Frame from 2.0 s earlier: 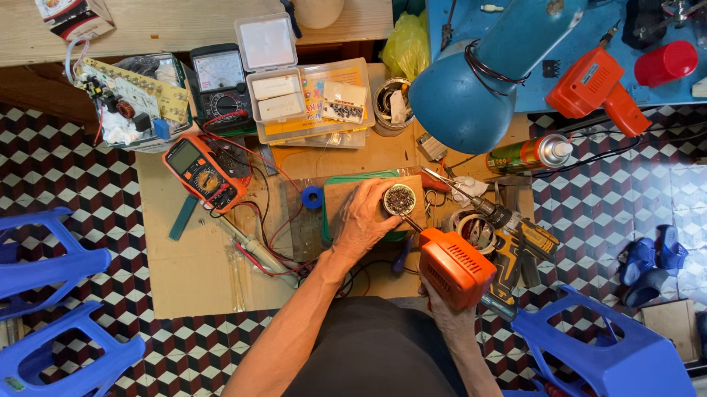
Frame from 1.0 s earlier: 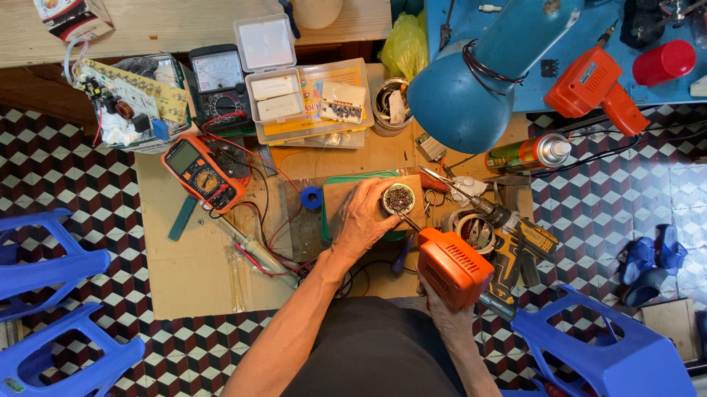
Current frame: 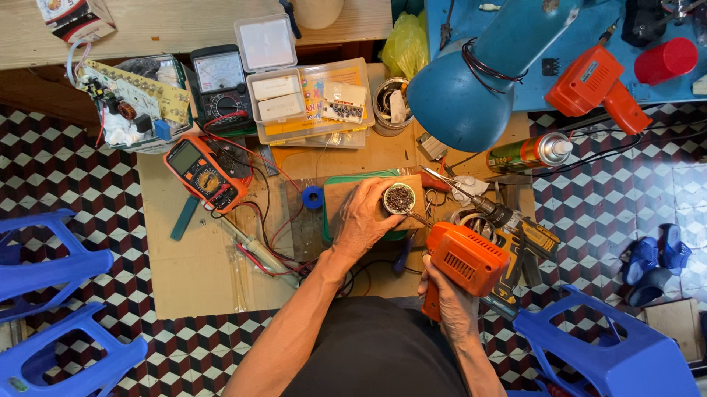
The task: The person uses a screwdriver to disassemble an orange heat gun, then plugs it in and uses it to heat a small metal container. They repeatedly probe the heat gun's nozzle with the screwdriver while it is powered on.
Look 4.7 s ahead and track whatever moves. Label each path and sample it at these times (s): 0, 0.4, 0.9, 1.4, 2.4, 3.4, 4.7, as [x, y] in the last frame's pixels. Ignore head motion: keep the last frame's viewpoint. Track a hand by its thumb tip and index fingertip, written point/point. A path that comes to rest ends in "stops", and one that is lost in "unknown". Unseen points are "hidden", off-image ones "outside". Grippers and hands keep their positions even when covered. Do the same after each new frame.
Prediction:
orange soldering-style heat gun: [463, 261] [462, 261] [463, 260] [469, 263] [455, 281] [456, 276] [450, 278]

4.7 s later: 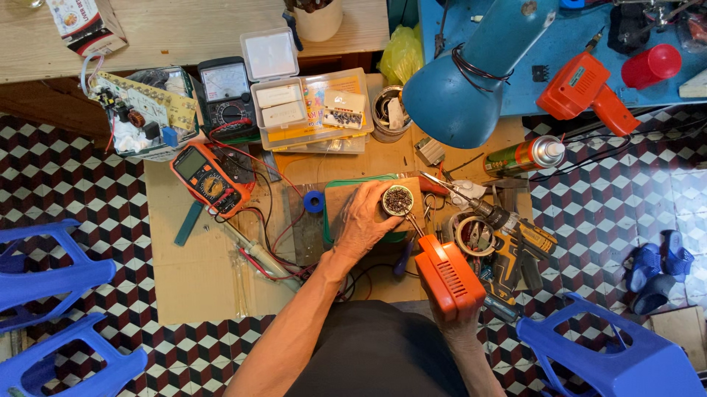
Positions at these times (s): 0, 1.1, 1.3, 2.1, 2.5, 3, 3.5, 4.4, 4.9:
orange soldering-style heat gun: [447, 276] [442, 269] [444, 271] [412, 278] [347, 253] [311, 259] [303, 253] [293, 245] [293, 247]
purple-handled screwdriver: [407, 251] [407, 251] [407, 251] [407, 251] [407, 251] [409, 255] [449, 264] [366, 247] [365, 248]
left hand: [401, 219]/[391, 183] [401, 217]/[391, 183] [400, 218]/[391, 183] [386, 305]/[380, 256] [335, 270]/[339, 249] [289, 263]/[301, 249] [287, 254]/[296, 244] [283, 244]/[294, 233] [285, 245]/[295, 236]
right hand: [425, 270]/[427, 257] [422, 270]/[422, 255] [422, 270]/[423, 255] [404, 286]/[434, 251] [364, 295]/[385, 248] [402, 258]/[417, 262] [437, 287]/[435, 280] [377, 266]/[382, 246] [377, 267]/[382, 249]

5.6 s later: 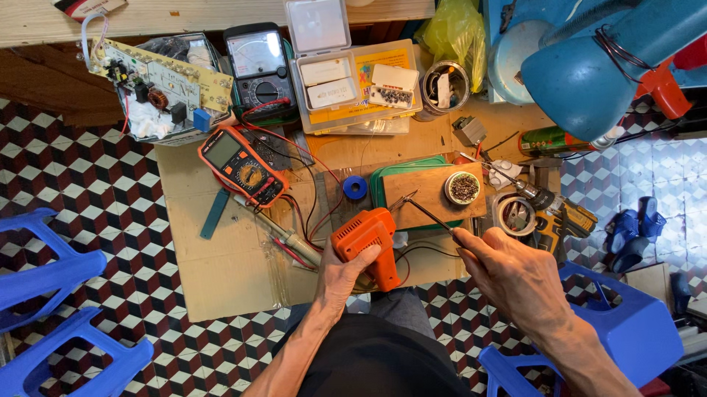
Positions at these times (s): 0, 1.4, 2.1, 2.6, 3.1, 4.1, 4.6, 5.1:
orange soldering-style heat gun: [367, 240] [366, 228] [367, 229] [366, 228] [365, 225] [352, 217] [363, 234] [366, 248]
purple-handled screwdriver: [451, 229] [448, 211] [449, 209] [448, 207] [447, 206] [464, 238] [473, 244] [469, 245]
left hand: [373, 250]/[362, 232] [375, 240]/[360, 230] [375, 240]/[360, 231] [376, 241]/[360, 230] [374, 239]/[359, 229] [369, 241]/[341, 209] [383, 251]/[351, 215] [390, 267]/[351, 230]
right hand: [467, 257]/[458, 232] [482, 249]/[453, 208] [464, 235]/[455, 205] [456, 230]/[452, 202] [452, 226]/[453, 204] [468, 264]/[471, 239] [471, 264]/[471, 243] [467, 264]/[465, 246]

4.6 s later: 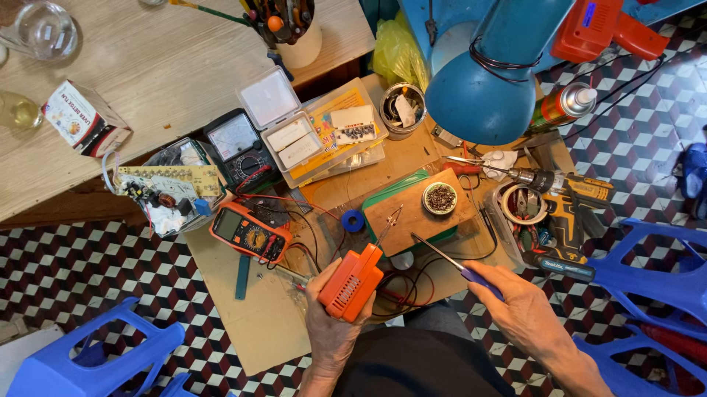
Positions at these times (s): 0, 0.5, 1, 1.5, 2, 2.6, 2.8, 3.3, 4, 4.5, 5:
orange soldering-style heat gun: [351, 283] [354, 298] [370, 313] [372, 315] [371, 292] [386, 285] [377, 284] [389, 287] [373, 287] stops
purple-handled screwdriver: [461, 268] [460, 268] [462, 273] [461, 275] [476, 272] [359, 322] [349, 343] [353, 318] [437, 257] [465, 265] [459, 261]
left hand: [377, 294]/[335, 269] [383, 310]/[334, 286] [398, 318]/[353, 296] [402, 324]/[356, 298] [351, 290]/[357, 273] [359, 285]/[395, 277] [351, 281]/[384, 272] [356, 288]/[387, 275] [394, 294]/[393, 281] [394, 282]/[393, 277] [397, 282]/[393, 276]
right hand: [469, 287]/[467, 264] [468, 286]/[465, 267] [468, 289]/[464, 270] [467, 291]/[463, 271] [486, 294]/[484, 274] [382, 352]/[375, 325] [369, 369]/[365, 333] [372, 341]/[372, 329] [443, 292]/[438, 267] [475, 280]/[468, 258] [468, 276]/[459, 257]

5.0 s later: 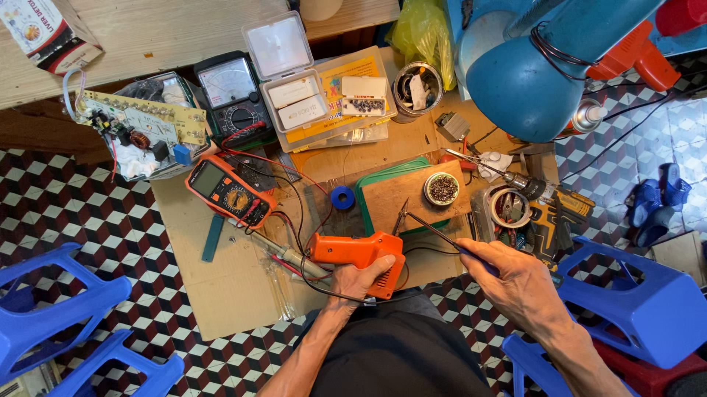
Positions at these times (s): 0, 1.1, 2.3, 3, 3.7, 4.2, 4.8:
orange soldering-style heat gun: [363, 257] [370, 255] [373, 255] [373, 255] [376, 262] [398, 274] [394, 270]
purple-handled screwdriver: [457, 247] [455, 229] [456, 232] [455, 232] [462, 238] [431, 277] [446, 269]
left hand: [389, 260]/[383, 254] [398, 264]/[389, 247] [399, 265]/[392, 246] [401, 264]/[392, 248] [397, 280]/[382, 243] [380, 278]/[377, 235] [384, 254]/[385, 247]
right hand: [465, 263]/[458, 243] [494, 247]/[452, 228] [493, 272]/[457, 227] [486, 263]/[457, 226] [490, 259]/[467, 225] [410, 298]/[421, 301] [438, 294]/[444, 287]

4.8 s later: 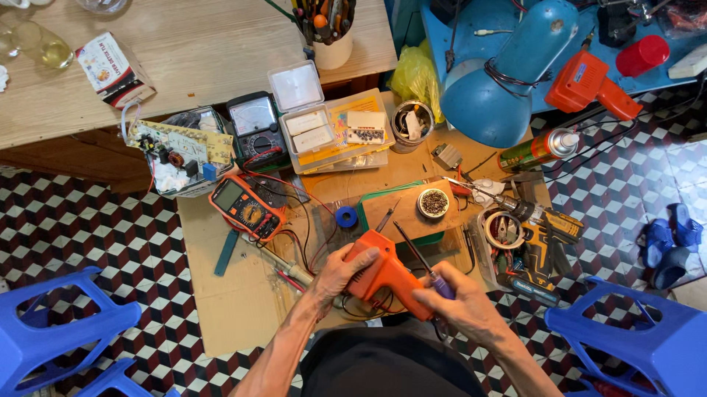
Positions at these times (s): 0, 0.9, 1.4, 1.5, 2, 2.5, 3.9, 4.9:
purple-handled screwdriver: [429, 270] [449, 252] [447, 255] [443, 252] [445, 252] [448, 253] [446, 253] [441, 247]
left hand: [373, 254]/[376, 254] [397, 271]/[373, 252] [399, 273]/[372, 251] [400, 274]/[371, 250] [402, 282]/[368, 248] stops
right hand: [421, 292]/[428, 288] [456, 264]/[452, 245] [457, 269]/[450, 249] [461, 269]/[449, 248] [471, 270]/[448, 241] [470, 275]/[452, 245] [453, 265]/[456, 254] [452, 267]/[450, 246]

